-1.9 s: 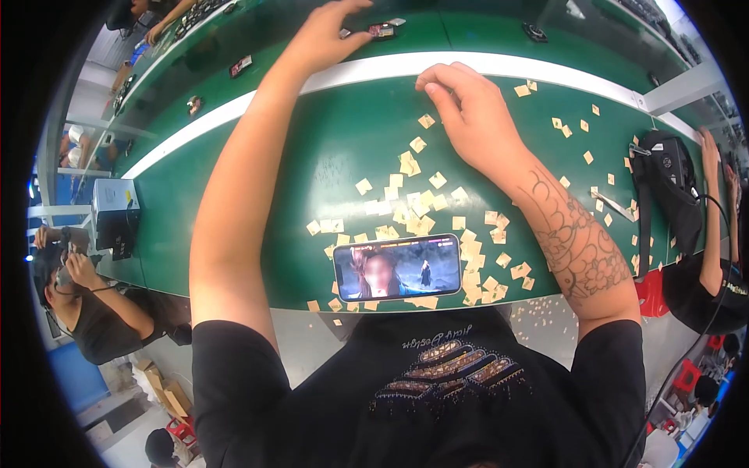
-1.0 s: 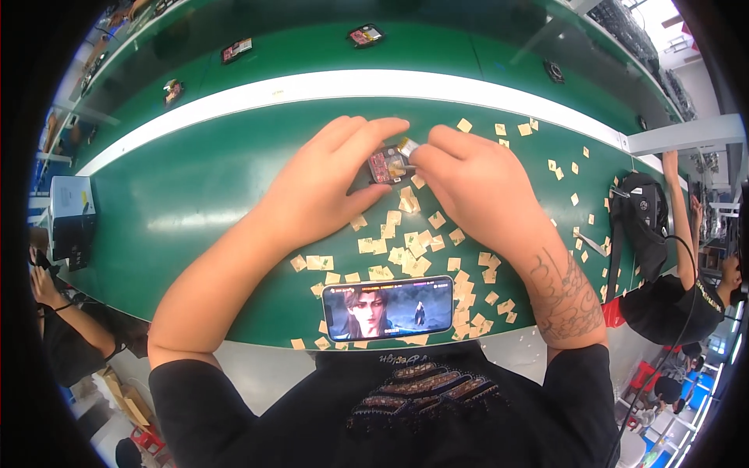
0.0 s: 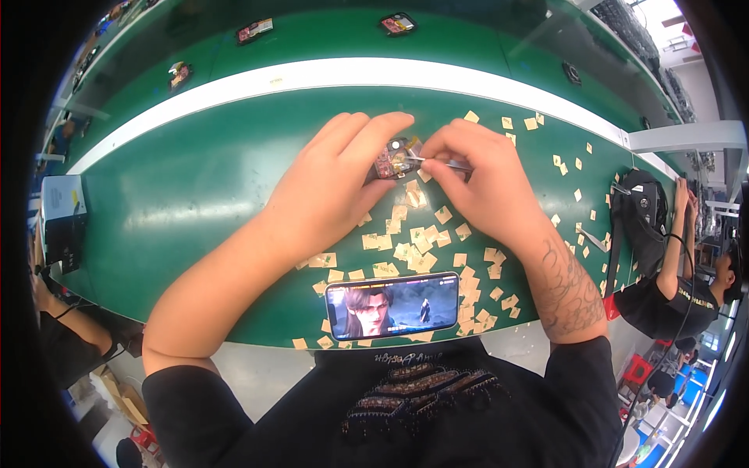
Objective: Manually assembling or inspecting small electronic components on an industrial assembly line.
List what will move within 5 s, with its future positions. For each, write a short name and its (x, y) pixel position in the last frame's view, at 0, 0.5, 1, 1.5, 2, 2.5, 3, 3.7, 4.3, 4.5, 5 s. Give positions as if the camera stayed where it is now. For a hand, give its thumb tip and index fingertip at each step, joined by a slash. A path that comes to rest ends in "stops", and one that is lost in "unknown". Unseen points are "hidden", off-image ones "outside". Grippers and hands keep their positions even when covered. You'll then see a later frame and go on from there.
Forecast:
small black electronic module with red circuit board: (397, 159) (395, 163) (403, 168) (396, 171) (395, 175) (415, 164) (424, 55) (462, 33) stops
small black electronic module with red circuit board: (255, 30) (255, 30) (255, 30) (255, 30) (255, 30) (255, 30) (255, 30) (346, 20) (404, 154) (393, 163) (397, 160)
metal tweezers: (442, 164) (440, 157) (450, 152) (437, 158) (434, 159) (460, 134) hidden hidden (421, 162) (424, 155) (450, 145)
left hand: (382, 181)/(412, 117) (382, 181)/(401, 139) (381, 190)/(395, 169) (384, 190)/(394, 156) (387, 187)/(396, 149) (386, 165)/(397, 133) (392, 58)/(394, 38) (334, 35)/(346, 2) (379, 173)/(413, 108) (381, 176)/(421, 112) (379, 179)/(405, 113)
right hand: (429, 165)/(431, 154) (429, 160)/(420, 143) (436, 162)/(430, 145) (415, 169)/(411, 153) (413, 166)/(408, 153) (412, 153)/(410, 135) (451, 113)/(456, 96) (439, 114)/(429, 112) (433, 165)/(429, 155) (443, 166)/(435, 154) (439, 153)/(434, 139)

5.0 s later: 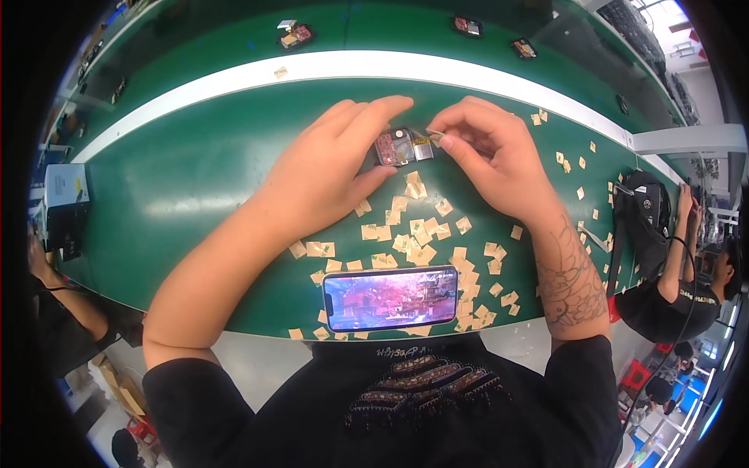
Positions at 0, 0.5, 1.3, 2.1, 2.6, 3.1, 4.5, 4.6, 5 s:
small black electronic module with red circuit board: (396, 147) (400, 155) (407, 156) (398, 158) (398, 161) (406, 146) (350, 28) stops
small black electronic module with red circuit board: (295, 36) (295, 36) (295, 36) (295, 36) (295, 36) (295, 36) (442, 43) (438, 78) (407, 155)
metal tweezers: (452, 138) (448, 143) (432, 152) (440, 151) (437, 146) (461, 137) hidden hidden hidden
left hand: (380, 170)/(407, 105) (378, 172)/(395, 145) (374, 179)/(393, 151) (381, 179)/(394, 141) (379, 175)/(392, 139) (387, 161)/(391, 126) (423, 51)/(430, 13) (414, 82)/(428, 43) (376, 170)/(384, 108)
right hand: (440, 146)/(435, 132) (431, 145)/(424, 128) (417, 157)/(410, 143) (416, 158)/(409, 138) (414, 146)/(411, 130) (412, 143)/(412, 128) (452, 100)/(442, 94) (459, 98)/(447, 91) (431, 125)/(417, 116)

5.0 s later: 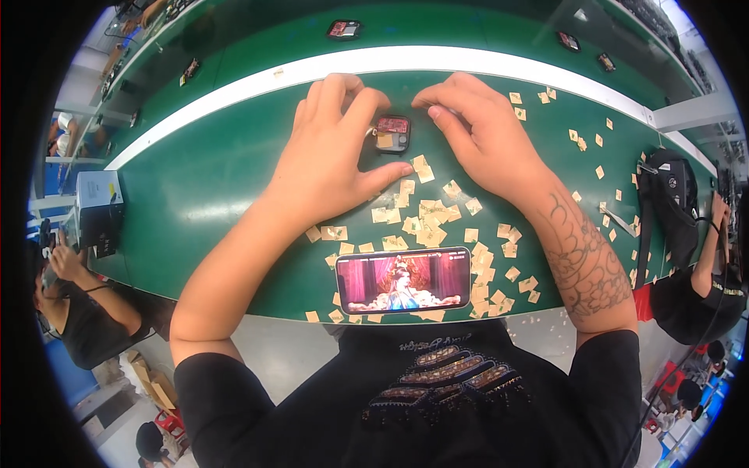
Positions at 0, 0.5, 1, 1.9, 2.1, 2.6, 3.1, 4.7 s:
small black electronic module with red circuit board: (392, 132) (390, 140) (396, 142) (398, 148) (399, 144) (394, 146) (399, 148) (407, 157)
metal tweezers: hidden (420, 132) (426, 136) (438, 144) (460, 118) (482, 111) (450, 137) (461, 136)
left hand: (388, 159)/(387, 99) (363, 175)/(396, 115) (380, 166)/(402, 123) (376, 167)/(398, 124) (378, 166)/(403, 123) (380, 168)/(395, 127) (388, 174)/(397, 129) (389, 183)/(400, 160)
right hand: (435, 111)/(421, 104) (429, 134)/(413, 124) (442, 157)/(429, 144) (435, 141)/(427, 132) (447, 123)/(437, 119) (450, 111)/(467, 113) (430, 140)/(428, 131) (442, 144)/(432, 131)

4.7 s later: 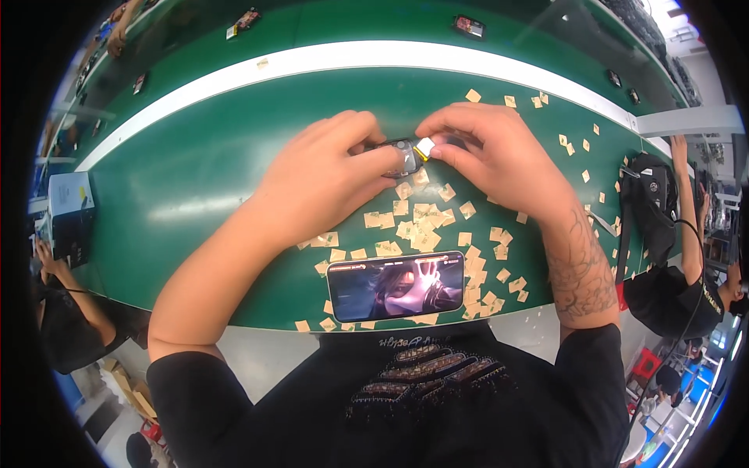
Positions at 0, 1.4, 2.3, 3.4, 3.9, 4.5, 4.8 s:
small black electronic module with red circuit board: (400, 158) (395, 167) (436, 101) (448, 6) stops
small black electronic module with red circuit board: (245, 21) (245, 21) (245, 21) (391, 47) (382, 117) (388, 142) (384, 138)
metal tweezers: (456, 138) (441, 158) hidden hidden hidden (417, 144) (400, 148)
left hand: (379, 185)/(393, 161) (384, 180)/(392, 148) (401, 95)/(410, 76) (393, 57)/(413, 22) (371, 147)/(388, 92) (372, 170)/(387, 113) (371, 165)/(377, 112)
right hand: (436, 146)/(426, 131) (424, 165)/(411, 140) (432, 110)/(437, 86) (465, 93)/(457, 88) (433, 105)/(421, 96) (426, 148)/(403, 136) (421, 152)/(401, 139)

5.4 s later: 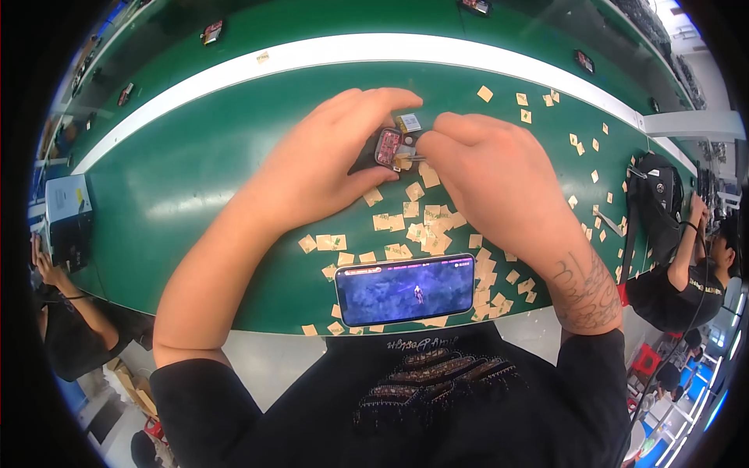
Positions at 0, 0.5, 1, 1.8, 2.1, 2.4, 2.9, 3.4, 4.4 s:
small black electronic module with red circuit board: (394, 149) (398, 148) (403, 145) (408, 155) (407, 159) (404, 160) (410, 161) (411, 162) (404, 163)
metal tweezers: (415, 158) (434, 143) (456, 123) (453, 134) (449, 131) (461, 132) (460, 130) (436, 146) (442, 153)
left hand: (380, 174)/(419, 100) (382, 174)/(403, 101) (382, 173)/(403, 102) (390, 181)/(404, 117) (390, 182)/(403, 121) (392, 179)/(401, 118) (388, 182)/(400, 157) (389, 182)/(401, 154) (390, 181)/(394, 142)
right hand: (435, 164)/(433, 151) (434, 149)/(427, 139) (439, 134)/(433, 121) (427, 146)/(417, 138) (421, 140)/(411, 136) (422, 142)/(415, 140) (437, 148)/(432, 137) (425, 154)/(415, 141) (424, 159)/(417, 145)

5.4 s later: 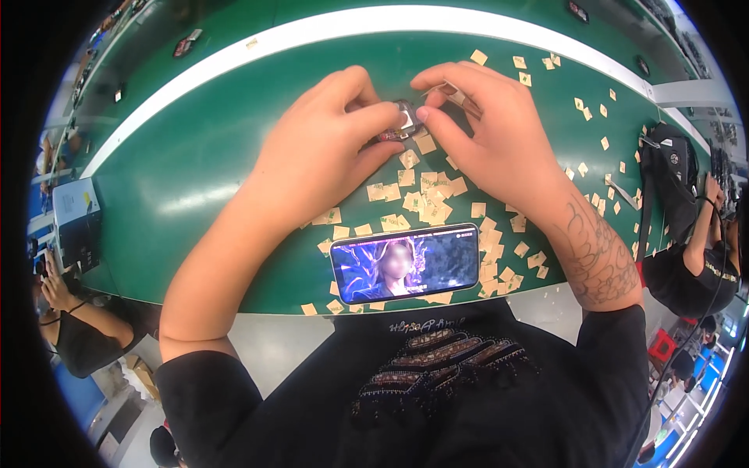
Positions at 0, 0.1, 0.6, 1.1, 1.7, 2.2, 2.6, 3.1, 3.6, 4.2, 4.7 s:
small black electronic module with red circuit board: (400, 122) (399, 123) (439, 102) outside outside stops
small black electronic module with red circuit board: (238, 1) (238, 1) (238, 1) outside outside (401, 41) (406, 76) (407, 111) (393, 102) (402, 109) (397, 103)
metal tweezers: (461, 98) (447, 103) hidden hidden hidden hidden (433, 95) (446, 95) (459, 96) (461, 94) (443, 102)
left hand: (383, 149)/(398, 120) (385, 148)/(399, 117) (386, 114)/(384, 92) outside (371, 4)/outside (392, 90)/(391, 43) (405, 118)/(416, 59) (403, 127)/(427, 72) (396, 136)/(408, 72) (389, 143)/(403, 120) (388, 146)/(403, 121)
right hand: (430, 113)/(416, 87) (425, 114)/(413, 87) (409, 110)/(401, 88) (440, 74)/(434, 66) (437, 66)/(427, 58) (435, 82)/(416, 67) (449, 101)/(446, 92) (442, 106)/(439, 99) (437, 101)/(432, 85) (434, 108)/(424, 93) (430, 116)/(421, 99)

